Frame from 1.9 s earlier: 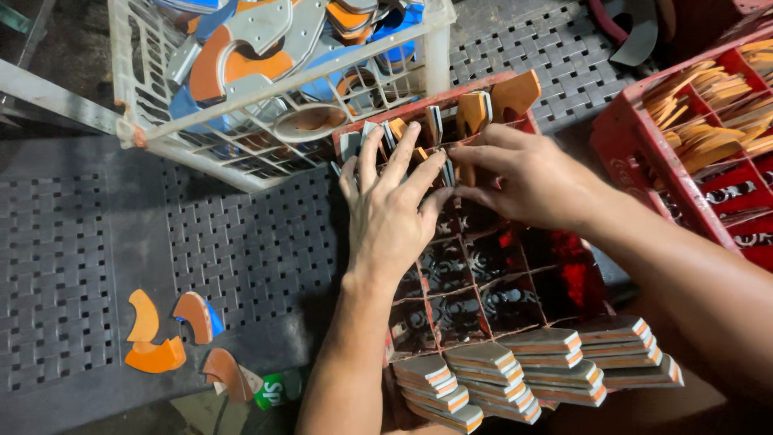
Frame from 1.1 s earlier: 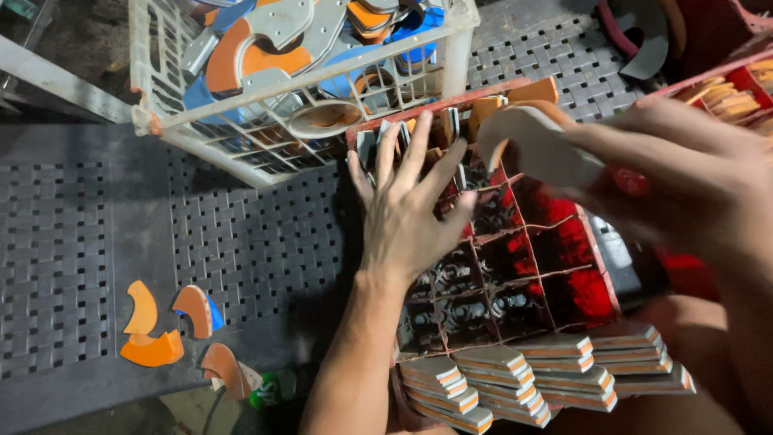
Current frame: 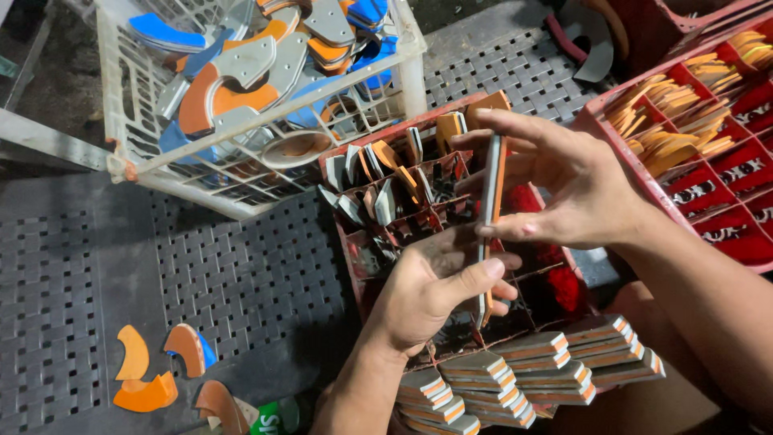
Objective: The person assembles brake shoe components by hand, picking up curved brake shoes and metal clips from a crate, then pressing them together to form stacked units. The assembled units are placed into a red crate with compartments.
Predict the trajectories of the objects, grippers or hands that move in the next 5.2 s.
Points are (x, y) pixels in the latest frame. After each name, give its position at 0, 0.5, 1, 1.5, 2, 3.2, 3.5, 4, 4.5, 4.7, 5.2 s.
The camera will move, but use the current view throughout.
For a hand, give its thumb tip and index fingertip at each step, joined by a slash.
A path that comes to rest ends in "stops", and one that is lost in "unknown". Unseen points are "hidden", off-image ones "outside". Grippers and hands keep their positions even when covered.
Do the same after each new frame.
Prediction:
curved grey and orange layered piece: (489, 217) (486, 218) (489, 216) (498, 223) (498, 222) (498, 222) (493, 231) (402, 217) (367, 209) (410, 194) (463, 216)
curved grey and white piece: hidden hidden hidden hidden hidden hidden hidden hidden (454, 169) (509, 141) (489, 200)
left hand: (493, 265)/(507, 238) (491, 253)/(497, 235) (492, 252)/(495, 245) (499, 262)/(509, 245) (502, 264)/(511, 253) (503, 268)/(512, 259) (504, 270)/(514, 257) (418, 244)/(420, 202) (382, 223)/(381, 199) (406, 229)/(408, 210) (459, 246)/(461, 215)
right hand: (493, 230)/(481, 111) (492, 240)/(475, 118) (501, 181)/(474, 119) (500, 226)/(481, 139) (508, 246)/(477, 123) (527, 81)/(503, 170) (517, 98)/(492, 183) (445, 167)/(442, 147) (464, 187)/(438, 151) (536, 166)/(523, 100) (494, 236)/(465, 170)

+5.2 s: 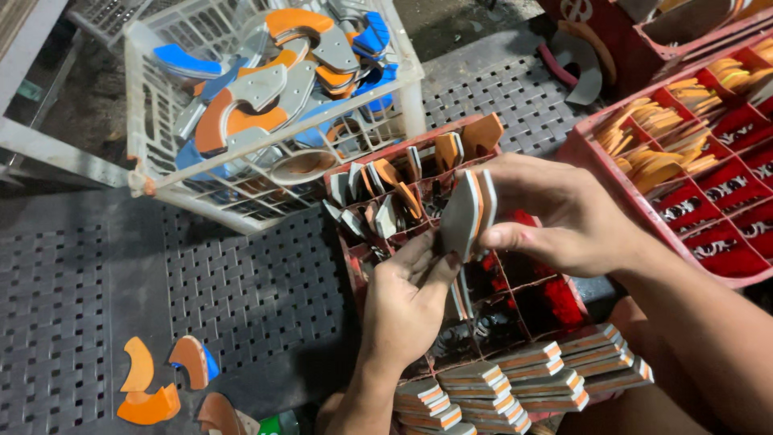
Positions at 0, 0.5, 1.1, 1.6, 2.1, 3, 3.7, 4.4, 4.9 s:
curved grey and orange layered piece: (461, 227) (471, 237) (476, 250) (469, 248) (493, 252) (501, 255) (532, 244) (571, 280) (557, 287)
curved grey and white piece: (486, 211) (479, 237) (483, 250) (477, 248) (499, 252) (509, 255) (532, 237) (571, 278) (557, 285)
left hand: (458, 255)/(460, 226) (475, 268)/(477, 250) (483, 275)/(489, 259) (480, 269)/(478, 256) (498, 283)/(500, 272) (463, 243)/(490, 260) (403, 238)/(403, 246) (419, 250)/(389, 304) (446, 250)/(408, 299)
right hand: (490, 245)/(463, 183) (482, 245)/(461, 167) (479, 259)/(446, 163) (459, 225)/(435, 199) (509, 105)/(488, 187) (586, 147)/(503, 216) (558, 243)/(548, 208) (606, 298)/(583, 267) (580, 302)/(552, 279)

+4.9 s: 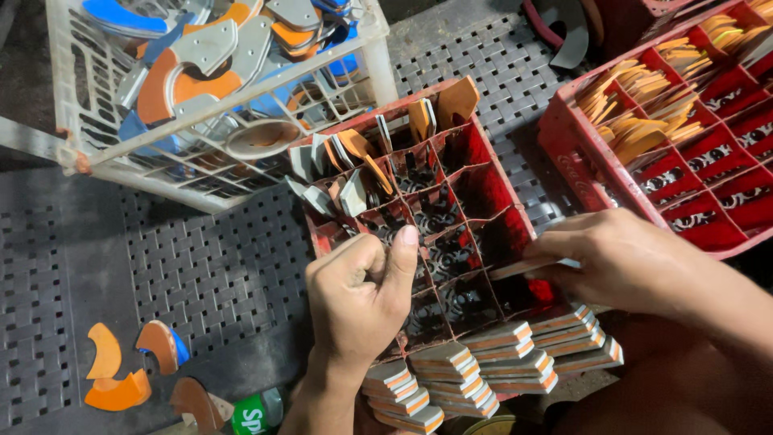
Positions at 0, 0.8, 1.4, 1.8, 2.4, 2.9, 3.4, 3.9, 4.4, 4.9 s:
curved orange piece: (458, 103) (459, 102) (451, 81) (445, 109) (458, 46) (471, 182) (436, 223) (446, 225) (446, 226) (441, 227)
curved grey and white piece: (430, 117) (430, 117) (430, 117) (435, 115) (471, 58) (457, 196) (437, 222) (448, 223) (447, 225) (441, 226)
left hand: (408, 230)/(370, 282) (418, 227)/(409, 250) (422, 231)/(399, 252) (427, 232)/(405, 250) (411, 221)/(394, 209) (440, 239)/(437, 204) (454, 248)/(465, 247) (459, 260)/(469, 240) (461, 261)/(476, 250) (456, 259)/(476, 246)
right hand: (552, 280)/(525, 258) (463, 126)/(453, 66) (464, 94)/(457, 55) (436, 136)/(425, 94) (503, 99)/(514, 37) (496, 196)/(469, 128) (454, 261)/(424, 121) (463, 246)/(437, 113) (454, 236)/(437, 92) (476, 231)/(429, 104)

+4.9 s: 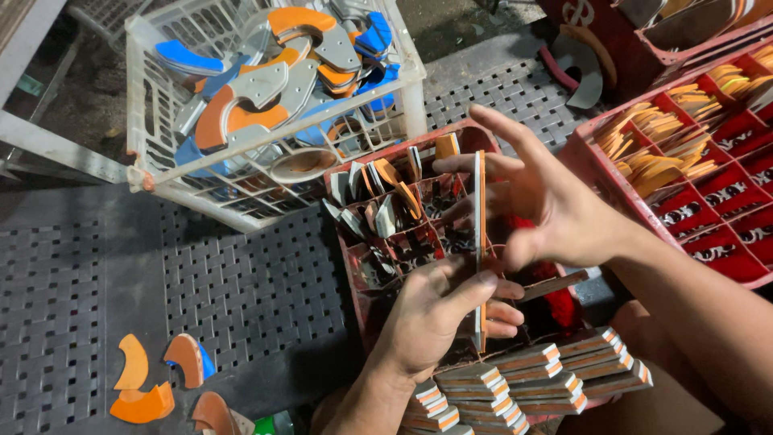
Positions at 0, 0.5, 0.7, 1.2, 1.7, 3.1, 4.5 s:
curved orange piece: (483, 244) (509, 251) (505, 249) (438, 224) (415, 239) (484, 237) (489, 255)
curved grey and white piece: (477, 244) (503, 251) (499, 249) (432, 224) (391, 240) (472, 237) (485, 255)
curved grey and white piece: (454, 145) (454, 145) (454, 145) (454, 145) (456, 146) (490, 237) (496, 258)
left hand: (486, 277)/(503, 266) (489, 288)/(519, 284) (489, 290)/(506, 294) (441, 243)/(456, 228) (442, 256)/(445, 230) (474, 262)/(469, 231) (491, 287)/(490, 254)
right hand: (517, 249)/(472, 131) (524, 205)/(511, 185) (515, 211)/(503, 190) (482, 160)/(470, 110) (461, 165)/(448, 132) (497, 259)/(461, 192) (479, 227)/(453, 184)

